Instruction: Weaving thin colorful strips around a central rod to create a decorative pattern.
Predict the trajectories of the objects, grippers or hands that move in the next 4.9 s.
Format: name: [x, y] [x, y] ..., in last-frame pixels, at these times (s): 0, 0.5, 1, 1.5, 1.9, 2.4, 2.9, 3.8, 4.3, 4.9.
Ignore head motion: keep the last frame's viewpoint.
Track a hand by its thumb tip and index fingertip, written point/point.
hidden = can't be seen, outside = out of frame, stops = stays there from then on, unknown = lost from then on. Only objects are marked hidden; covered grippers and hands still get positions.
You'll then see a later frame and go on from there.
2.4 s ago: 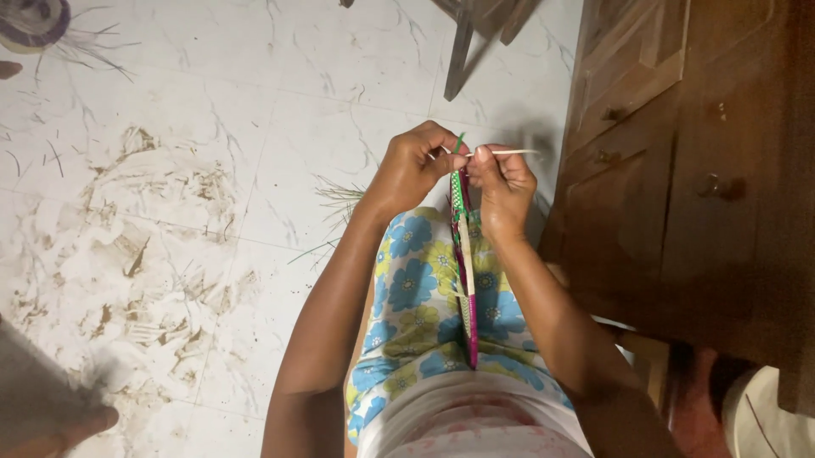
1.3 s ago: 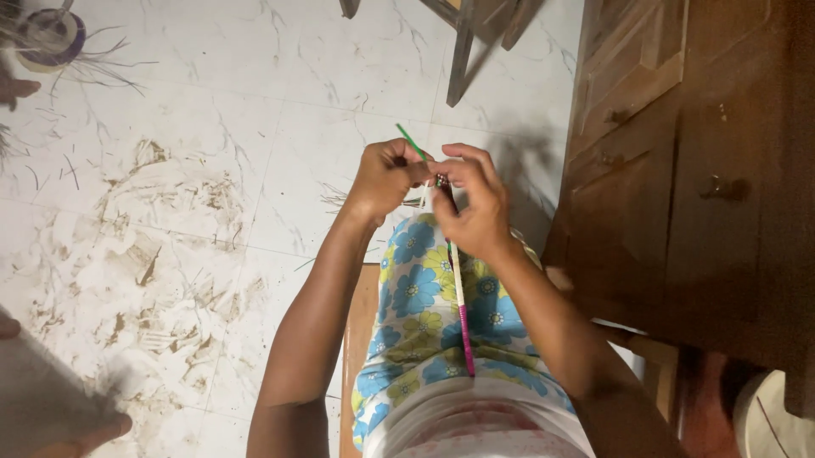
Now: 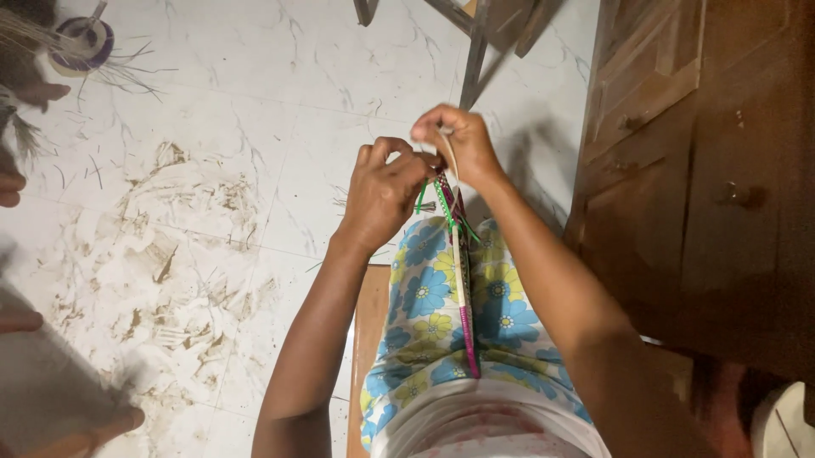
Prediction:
cream palm strip: [447, 148] [443, 140] [439, 133] [417, 194] [439, 143] [465, 180] [421, 124] [427, 124] [415, 199] hidden
green palm strip: [420, 197] [392, 152] [419, 203] [388, 152] [400, 204] [388, 163] [414, 208] [426, 205] [381, 159] hidden
left hand: [421, 170]/[433, 176] [421, 166]/[415, 173] [427, 172]/[427, 182] [423, 167]/[419, 171] [418, 175]/[420, 179] [413, 171]/[411, 178] [407, 172]/[417, 182] [418, 172]/[418, 183] [413, 168]/[411, 171] [397, 170]/[405, 171]
right hand: [416, 130]/[417, 130] [459, 156]/[461, 146] [414, 111]/[414, 109] [427, 187]/[419, 179] [407, 121]/[411, 117] [428, 154]/[442, 160] [409, 88]/[408, 88] [401, 93]/[403, 88] [415, 179]/[411, 174] [414, 125]/[423, 124]

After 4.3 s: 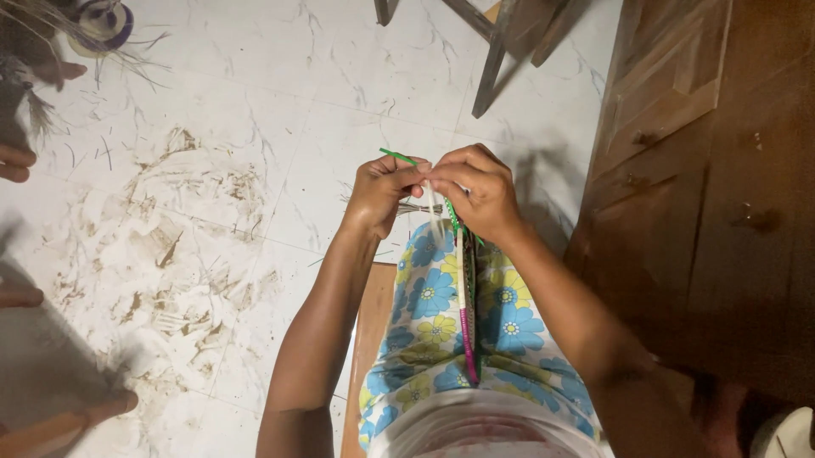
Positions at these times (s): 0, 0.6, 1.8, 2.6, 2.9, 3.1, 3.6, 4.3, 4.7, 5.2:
cream palm strip: [430, 198] hidden [441, 202] [418, 199] [447, 153] [439, 136] [426, 204] [417, 198] [425, 133] [421, 200]
green palm strip: [399, 156] hidden [397, 157] [394, 151] [411, 175] [424, 193] [394, 154] [391, 158] [428, 196] [393, 155]
left hand: [430, 168]/[428, 170] [414, 169]/[422, 170] [425, 169]/[425, 169] [419, 162]/[410, 168] [419, 165]/[419, 171] [409, 162]/[421, 176] [417, 166]/[416, 166] [418, 164]/[415, 165] [412, 165]/[422, 181] [417, 164]/[414, 165]
right hand: [432, 178]/[429, 173] [436, 125]/[444, 125] [431, 172]/[424, 170] [428, 184]/[424, 174] [417, 128]/[420, 124] [407, 104]/[418, 97] [422, 178]/[413, 171] [425, 191]/[423, 179] [417, 104]/[413, 108] [420, 190]/[415, 175]

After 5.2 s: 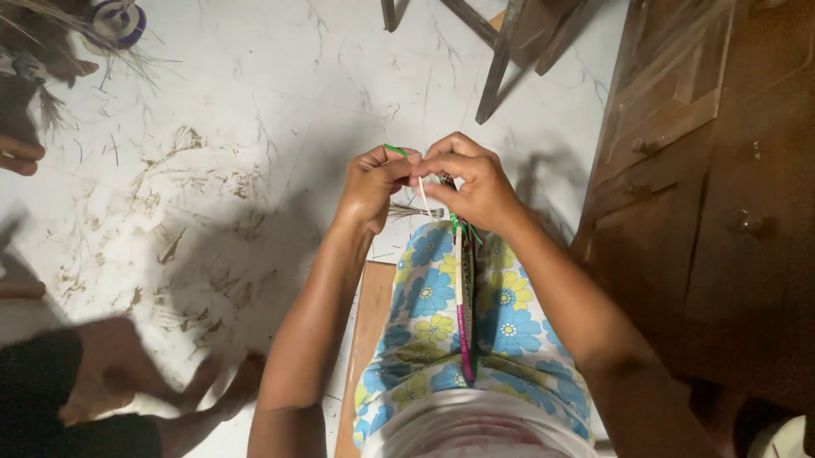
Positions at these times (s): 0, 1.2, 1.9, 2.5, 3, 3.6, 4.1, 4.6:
cream palm strip: [423, 195] [432, 144] [410, 200] [481, 208] [444, 179] [515, 110] [477, 131] [464, 70]
green palm strip: [396, 150] [422, 182] [405, 148] hidden hidden [411, 164] [416, 160] [442, 149]
left hand: [419, 160]/[417, 161] [421, 161]/[422, 169] [424, 161]/[415, 163] [428, 163]/[424, 169] [440, 172]/[438, 176] [429, 164]/[432, 170] [438, 161]/[439, 168] [455, 156]/[437, 160]
right hand: [422, 184]/[417, 169] [407, 113]/[414, 106] [428, 183]/[425, 178] [496, 161]/[498, 165] [449, 185]/[455, 174] [560, 78]/[574, 79] [443, 156]/[442, 162] [447, 70]/[455, 74]

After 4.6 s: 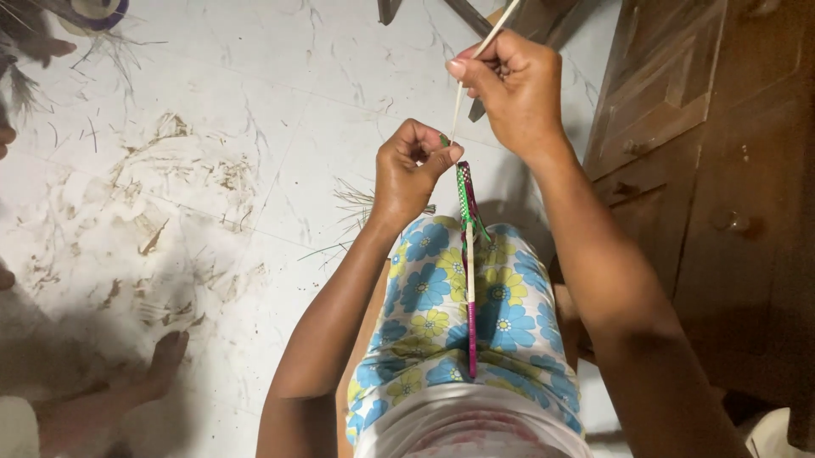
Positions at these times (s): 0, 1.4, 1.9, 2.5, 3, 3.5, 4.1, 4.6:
round woven piece with magenta, green and cream pattern: [471, 267] [500, 265] [502, 260] [497, 271] stops
cream palm strip: [471, 61] [477, 97] [492, 90] [474, 58] [480, 73] [466, 76] [522, 105] [520, 82]
green palm strip: [446, 141] [461, 128] [475, 125] hidden hidden hidden hidden [495, 131]
curved knife with wooden handle: hidden hidden [768, 108] [503, 133] [498, 113] [490, 128] [513, 87] [504, 116]
left hand: [459, 148]/[440, 152] [483, 130]/[478, 127] [496, 126]/[493, 125] [491, 127]/[492, 127] [490, 135]/[492, 141] [473, 117]/[471, 127] [490, 139]/[490, 127] [500, 143]/[496, 135]

